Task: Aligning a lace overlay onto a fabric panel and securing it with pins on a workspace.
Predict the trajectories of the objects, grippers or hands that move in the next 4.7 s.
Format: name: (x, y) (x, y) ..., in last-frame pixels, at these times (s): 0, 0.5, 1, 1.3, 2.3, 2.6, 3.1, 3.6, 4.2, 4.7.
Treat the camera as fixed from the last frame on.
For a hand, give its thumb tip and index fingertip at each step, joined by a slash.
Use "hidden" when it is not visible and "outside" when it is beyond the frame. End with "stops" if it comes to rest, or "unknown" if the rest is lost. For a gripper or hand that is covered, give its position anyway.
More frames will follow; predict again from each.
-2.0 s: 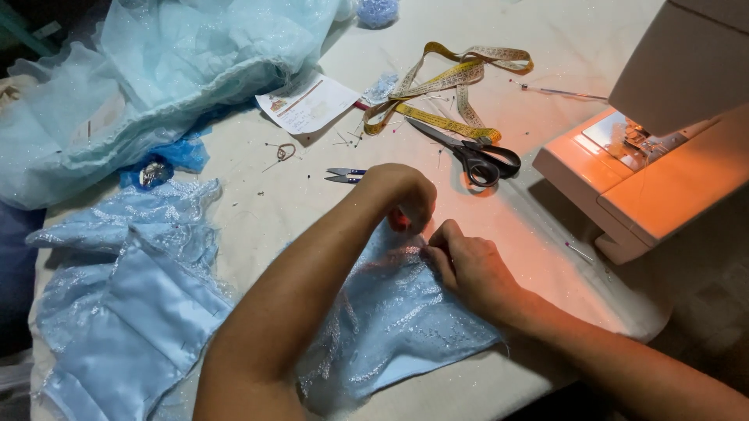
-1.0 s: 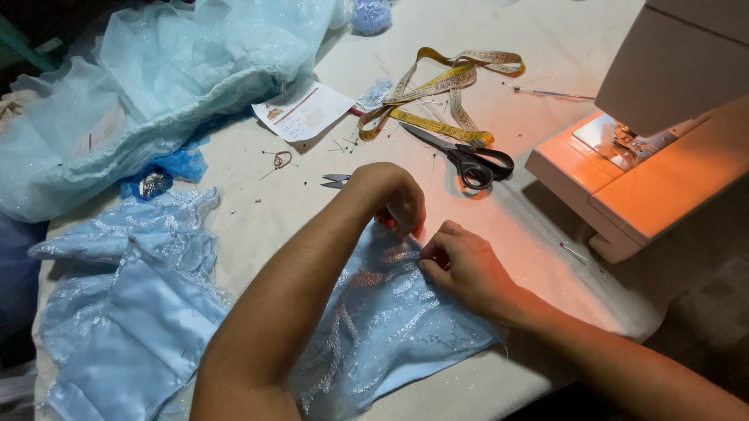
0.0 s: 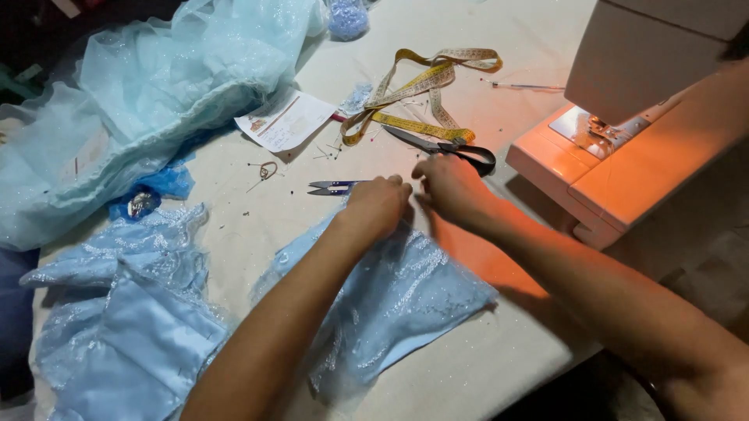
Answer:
light blue fabric panel with beaded lace overlay: (380, 298) (374, 280) (363, 280) (344, 300) stops
blue thread snips: (334, 187) (334, 187) (334, 187) (330, 185) (341, 171) stops
left hand: (386, 211)/(398, 198) (434, 296)/(412, 248) (358, 373)/(375, 352) (319, 404)/(328, 372) (431, 326)/(427, 283) (419, 298)/(423, 300) (411, 300)/(422, 310) (410, 299)/(418, 316) (420, 332)/(426, 311) (442, 338)/(439, 319)
right hand: (424, 193)/(419, 186) (416, 163)/(414, 166) (380, 216)/(367, 212) (362, 193)/(348, 192) (388, 247)/(384, 245) (388, 251)/(380, 246) (395, 251)/(375, 244) (406, 265)/(376, 244) (407, 283)/(373, 243) (421, 300)/(374, 242)

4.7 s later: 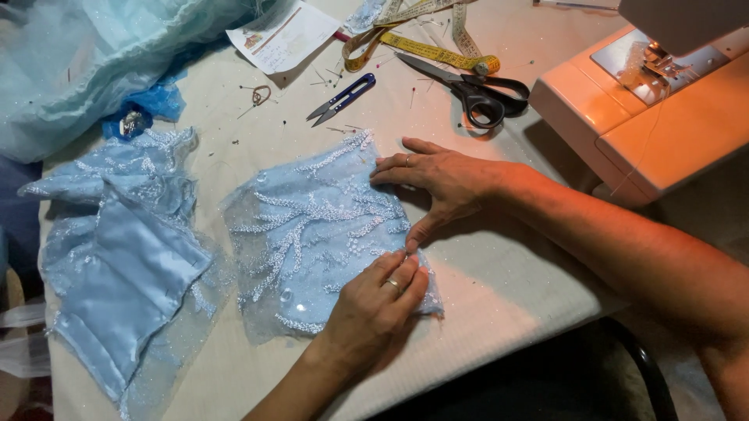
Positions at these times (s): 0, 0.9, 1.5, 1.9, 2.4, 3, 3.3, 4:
dark-headed sewing pin: hidden hidden hidden hidden hidden (390, 219) (409, 233) (393, 218)
left hand: (425, 290)/(424, 271) (436, 328)/(427, 306) (428, 302)/(409, 248) (427, 298)/(408, 236) (429, 297)/(418, 249) (428, 298)/(415, 252) (428, 297)/(417, 249) (430, 299)/(414, 254)
right hand: (409, 249)/(368, 181) (424, 272)/(368, 180) (426, 276)/(368, 182) (398, 134)/(384, 124) (394, 171)/(393, 169) (389, 213)/(394, 207) (398, 217)/(402, 213) (407, 209)/(403, 215)

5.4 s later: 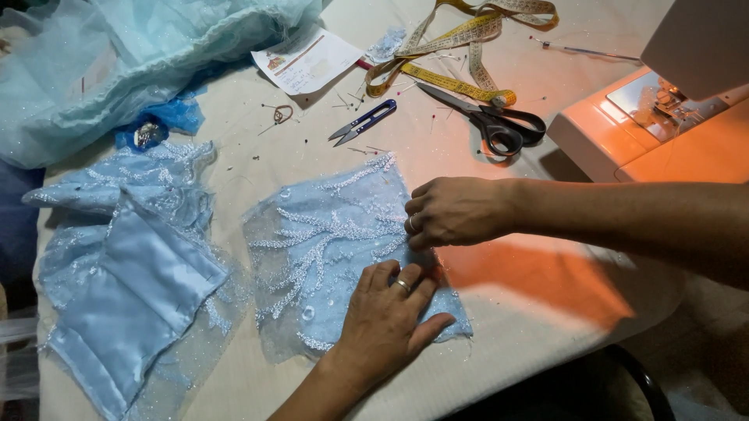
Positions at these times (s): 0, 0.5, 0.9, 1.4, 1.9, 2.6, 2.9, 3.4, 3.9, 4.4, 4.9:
red-headed sewing pin: hidden hidden hidden hidden (421, 125) (460, 291) (459, 315) (469, 268) (428, 294) (430, 294) (434, 299)
left hand: (454, 318)/(432, 279) (454, 317)/(438, 269) (452, 317)/(439, 272) (450, 318)/(439, 274) (455, 320)/(442, 275) (456, 315)/(458, 293) (451, 322)/(456, 303) (456, 365)/(448, 329) (460, 368)/(447, 328) (461, 374)/(450, 334) (462, 376)/(450, 334)
right hand: (417, 247)/(428, 242) (418, 250)/(414, 250) (398, 168)/(396, 144) (378, 154)/(379, 139) (431, 138)/(445, 125) (472, 288)/(463, 286) (507, 340)/(472, 337) (490, 280)/(469, 280) (429, 297)/(453, 285) (432, 302)/(455, 286) (440, 298)/(455, 293)

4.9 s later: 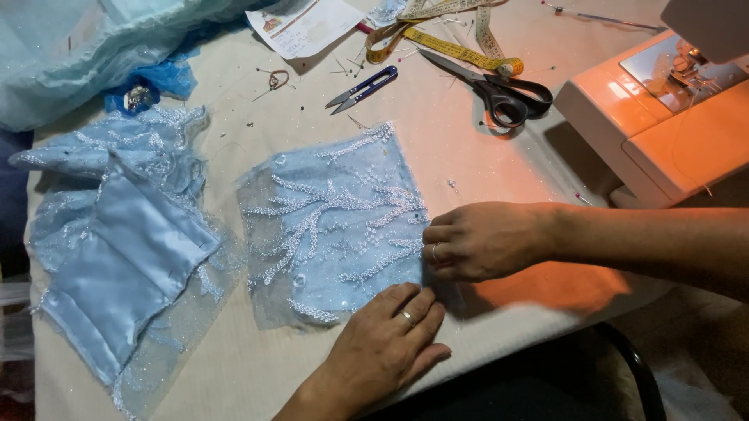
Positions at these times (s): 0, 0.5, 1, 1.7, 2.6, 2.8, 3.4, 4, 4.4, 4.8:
light blue fabric panel with beaded lace overlay: (342, 227) (345, 227) (346, 229) (342, 227) (344, 236) (346, 236) (341, 240) (345, 234) (354, 225) (357, 228)
left hand: (453, 348)/(444, 306) (456, 355)/(441, 310) (457, 351)/(444, 309) (441, 332)/(437, 256) (316, 291)/(320, 276) (301, 288)/(314, 268) (302, 332)/(302, 306) (262, 238)/(265, 204) (307, 175)/(307, 161) (297, 165)/(289, 160)
right hand: (434, 270)/(451, 267) (436, 266)/(440, 263) (438, 274)/(429, 275) (460, 312)/(446, 297) (373, 296)/(359, 279) (378, 292)/(363, 280) (380, 299)/(342, 248) (349, 251)/(331, 186) (327, 242)/(322, 175) (323, 223)/(320, 167)

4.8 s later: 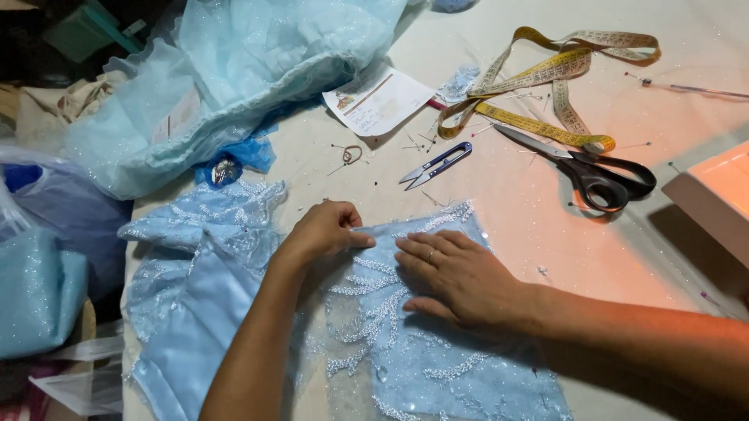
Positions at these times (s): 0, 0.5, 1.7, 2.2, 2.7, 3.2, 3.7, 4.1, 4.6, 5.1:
left hand: (368, 243)/(360, 237) (348, 245)/(348, 237) (357, 254)/(364, 236) (357, 237)/(358, 234) (359, 225)/(361, 221) (437, 280)/(417, 237) (452, 297)/(426, 239) (454, 296)/(426, 238) (455, 310)/(421, 246) (447, 311)/(425, 243)
right hand: (402, 313)/(395, 250) (390, 311)/(381, 243) (391, 311)/(380, 242) (393, 316)/(380, 244) (393, 321)/(378, 249) (454, 228)/(440, 226) (480, 270)/(456, 219) (471, 280)/(451, 215) (450, 335)/(425, 236) (494, 371)/(455, 265)

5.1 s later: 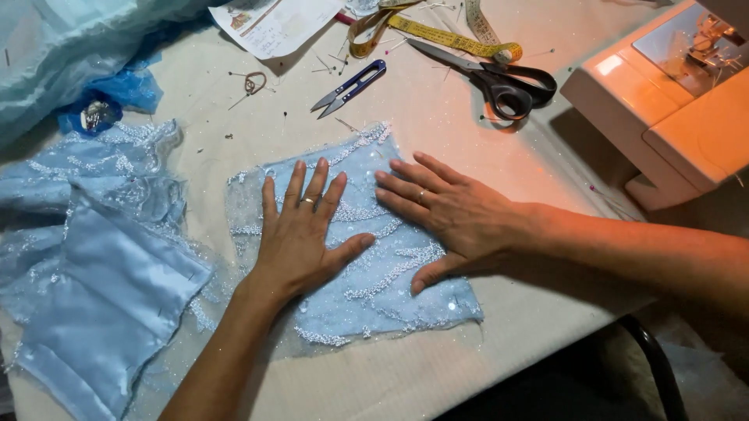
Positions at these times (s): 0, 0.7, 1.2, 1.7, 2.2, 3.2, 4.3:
left hand: (369, 236)/(342, 171) (377, 243)/(345, 173) (370, 248)/(324, 164) (283, 135)/(268, 134) (310, 368)/(320, 323) (312, 351)/(315, 333) (360, 309)/(317, 239)
right hand: (415, 284)/(371, 186) (429, 398)/(345, 305) (344, 305)/(299, 199) (311, 261)/(277, 185) (311, 264)/(280, 193) (315, 261)/(278, 191) (328, 264)/(282, 182)

